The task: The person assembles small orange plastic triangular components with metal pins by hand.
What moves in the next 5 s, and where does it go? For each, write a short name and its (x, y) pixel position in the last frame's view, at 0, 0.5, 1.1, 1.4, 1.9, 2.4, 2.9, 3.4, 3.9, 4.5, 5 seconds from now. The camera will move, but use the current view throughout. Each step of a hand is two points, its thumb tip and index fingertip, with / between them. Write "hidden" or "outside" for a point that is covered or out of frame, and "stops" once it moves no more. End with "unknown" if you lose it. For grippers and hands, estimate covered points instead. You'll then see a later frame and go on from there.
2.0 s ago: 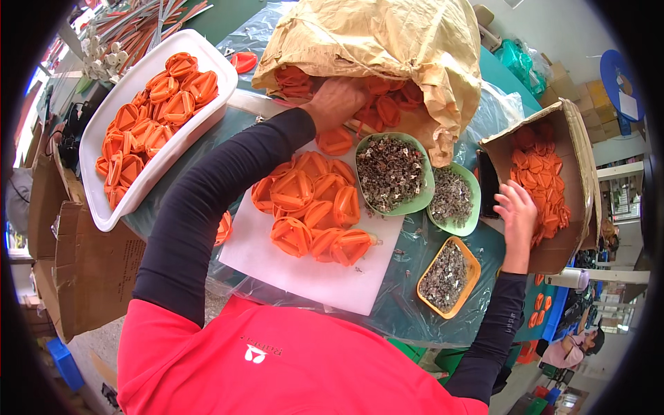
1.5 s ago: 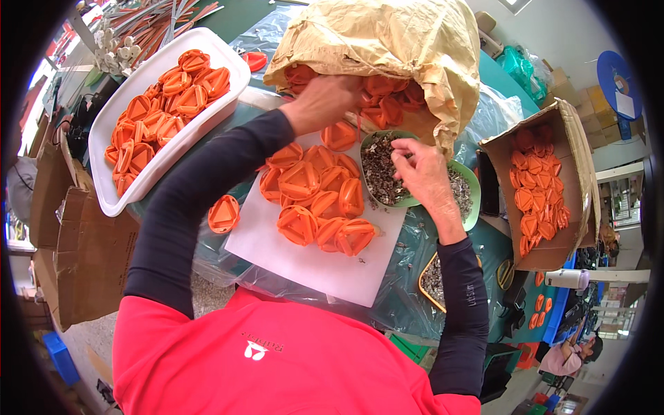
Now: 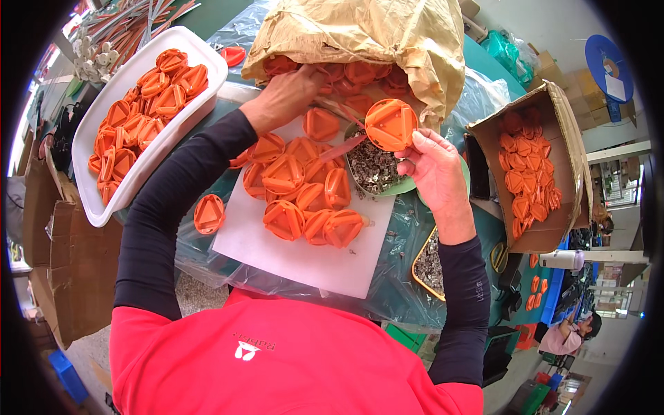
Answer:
orange plastic triangle disc: (391, 124) (406, 139) (323, 194) (312, 192) stops
orange plastic triangle disc: hidden (313, 114) (323, 118) (328, 126) (305, 115) (268, 180) stops
orange plastic triangle disc: hidden hidden hidden hidden hidden hidden hidden (378, 84) (367, 109) (361, 140) (477, 159)
orange plastic triangle disc: hidden hidden hidden hidden hidden hidden hidden hidden (324, 117) (312, 128) (308, 127)
left hand: (310, 92)/(317, 81) (294, 107)/(294, 113) (298, 103)/(305, 114) (303, 107)/(308, 121) (287, 106)/(286, 118) (255, 203)/(257, 197) (341, 94)/(345, 93) (360, 74)/(363, 64) (320, 133)/(316, 120) (303, 155)/(296, 142) (295, 154)/(291, 140)
right hand: (422, 134)/(414, 133) (437, 148)/(427, 145) (362, 185)/(354, 181) (368, 166)/(358, 162) (394, 111)/(393, 107) (372, 104)/(379, 104) (352, 100)/(363, 91) (417, 89)/(413, 68) (388, 106)/(388, 92) (382, 145)/(382, 115) (495, 160)/(493, 143)

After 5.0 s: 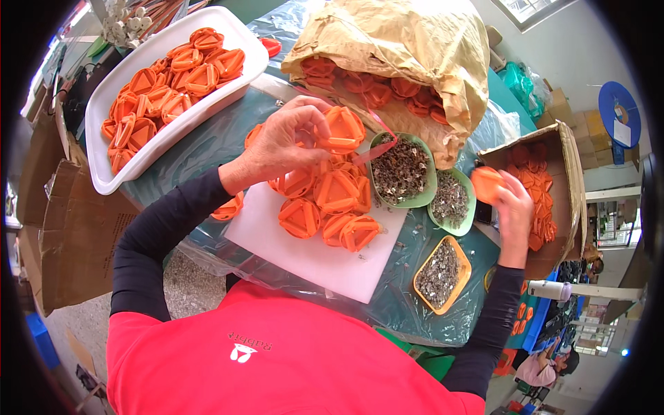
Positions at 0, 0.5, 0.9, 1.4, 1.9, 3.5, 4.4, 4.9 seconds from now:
orange plastic triangle disc: (341, 130) (366, 144) (369, 151) (343, 179) (325, 195) stops
orange plastic triangle disc: hidden hidden hidden hidden hidden (383, 148) (487, 174) hidden
orange plastic triangle disc: hidden hidden hidden hidden hidden (338, 140) (313, 145) (334, 164)
left hand: (324, 153)/(324, 139) (350, 167)/(354, 128) (351, 172)/(367, 115) (342, 108)/(349, 96) (369, 93)/(382, 77) (301, 167)/(308, 164) (287, 152)/(296, 140) (306, 172)/(318, 167)
right hand: (504, 188)/(504, 172) (449, 171)/(443, 160) (393, 149)/(382, 139) (366, 169)/(356, 159) (393, 101)/(394, 100) (416, 154)/(406, 152) (503, 181)/(498, 178) (441, 177)/(428, 171)

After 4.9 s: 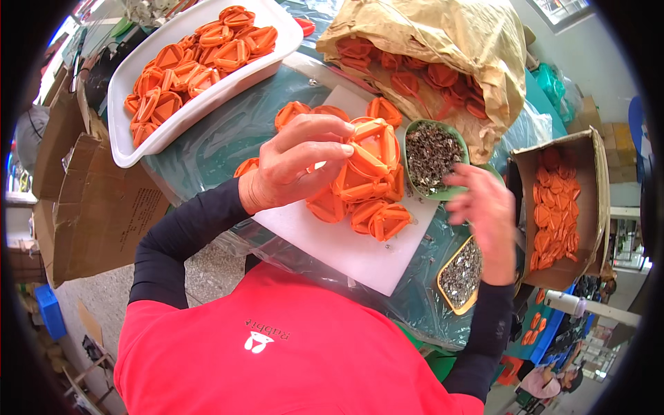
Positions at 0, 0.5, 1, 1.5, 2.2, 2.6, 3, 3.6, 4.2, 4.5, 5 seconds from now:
orange plastic triangle disc: (370, 147) (378, 144) (376, 142) (375, 144) (360, 170) (352, 174) stops
orange plastic triangle disc: hidden hidden hidden hidden hidden hidden (420, 97) (422, 108) (537, 193) (543, 215) hidden
pink plastic ribbon: hidden hidden hidden hidden hidden hidden (398, 158) (314, 107) (381, 74) hidden hidden
left hand: (340, 153)/(355, 148) (324, 107)/(328, 95) (371, 77)/(378, 71) (391, 86)/(391, 82) (399, 88)/(400, 87) (413, 88)/(416, 84) (393, 117)/(407, 107) (308, 70)/(319, 63) (346, 98)/(361, 92) (370, 69)/(369, 67) (374, 70)/(375, 68)
right hand: (476, 172)/(463, 165) (408, 145)/(395, 139) (404, 142)/(391, 138) (403, 145)/(391, 138) (384, 168)/(377, 161) (438, 117)/(435, 115) (437, 104)/(435, 97) (447, 113)/(439, 106) (549, 199)/(547, 197) (549, 221)/(547, 219) (422, 115)/(416, 109)

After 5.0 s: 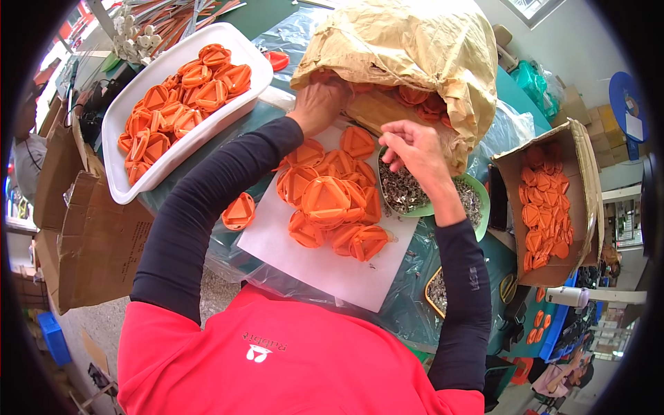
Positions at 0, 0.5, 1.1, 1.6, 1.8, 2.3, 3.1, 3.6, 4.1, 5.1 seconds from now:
orange plastic triangle disc: hidden (337, 97) (388, 129) (385, 149) (405, 164) (529, 212) hidden hidden hidden hidden
orange plastic triangle disc: hidden hidden hidden hidden hidden hidden (353, 123) (363, 137) (505, 194) hidden
left hand: (343, 98)/(345, 95) (321, 115)/(334, 111) (315, 104)/(321, 98) (337, 122)/(341, 119) (338, 118)/(342, 114) (336, 93)/(334, 88) (337, 109)/(331, 118) (338, 117)/(340, 128) (343, 95)/(338, 92) (342, 80)/(341, 66)
right hand: (390, 136)/(384, 131) (343, 92)/(344, 91) (408, 133)/(405, 128) (409, 158)/(402, 146) (427, 171)/(420, 162) (536, 212)/(532, 211) (391, 128)/(380, 118) (386, 146)/(376, 128) (518, 202)/(515, 196) (369, 108)/(363, 96)

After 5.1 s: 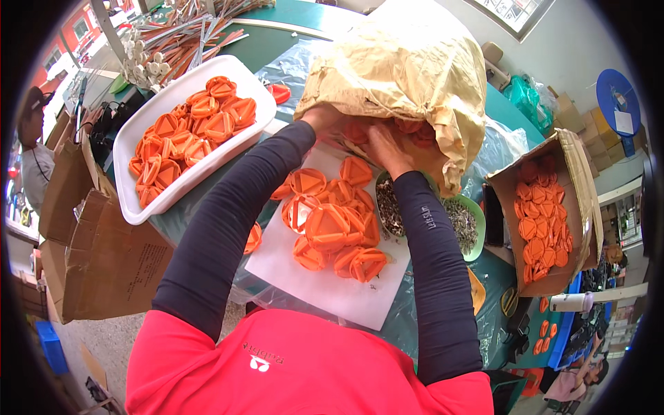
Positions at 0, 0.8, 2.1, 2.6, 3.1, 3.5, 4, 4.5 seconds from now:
orange plastic triangle disc: hidden (388, 164) (377, 201) (375, 201) (373, 202) (371, 203) (369, 200) hidden
orange plastic triangle disc: hidden (309, 140) (329, 179) (327, 181) (326, 183) (327, 183) (319, 175) (360, 192)
left hand: (343, 109)/(342, 96) (302, 139)/(301, 130) (319, 192)/(319, 155) (316, 196)/(315, 153) (315, 194)/(314, 155) (315, 193)/(315, 155) (306, 184)/(306, 149) (343, 197)/(355, 153)
right hand: (369, 137)/(363, 125) (403, 165)/(397, 163) (396, 202)/(386, 198) (394, 200)/(383, 198) unknown

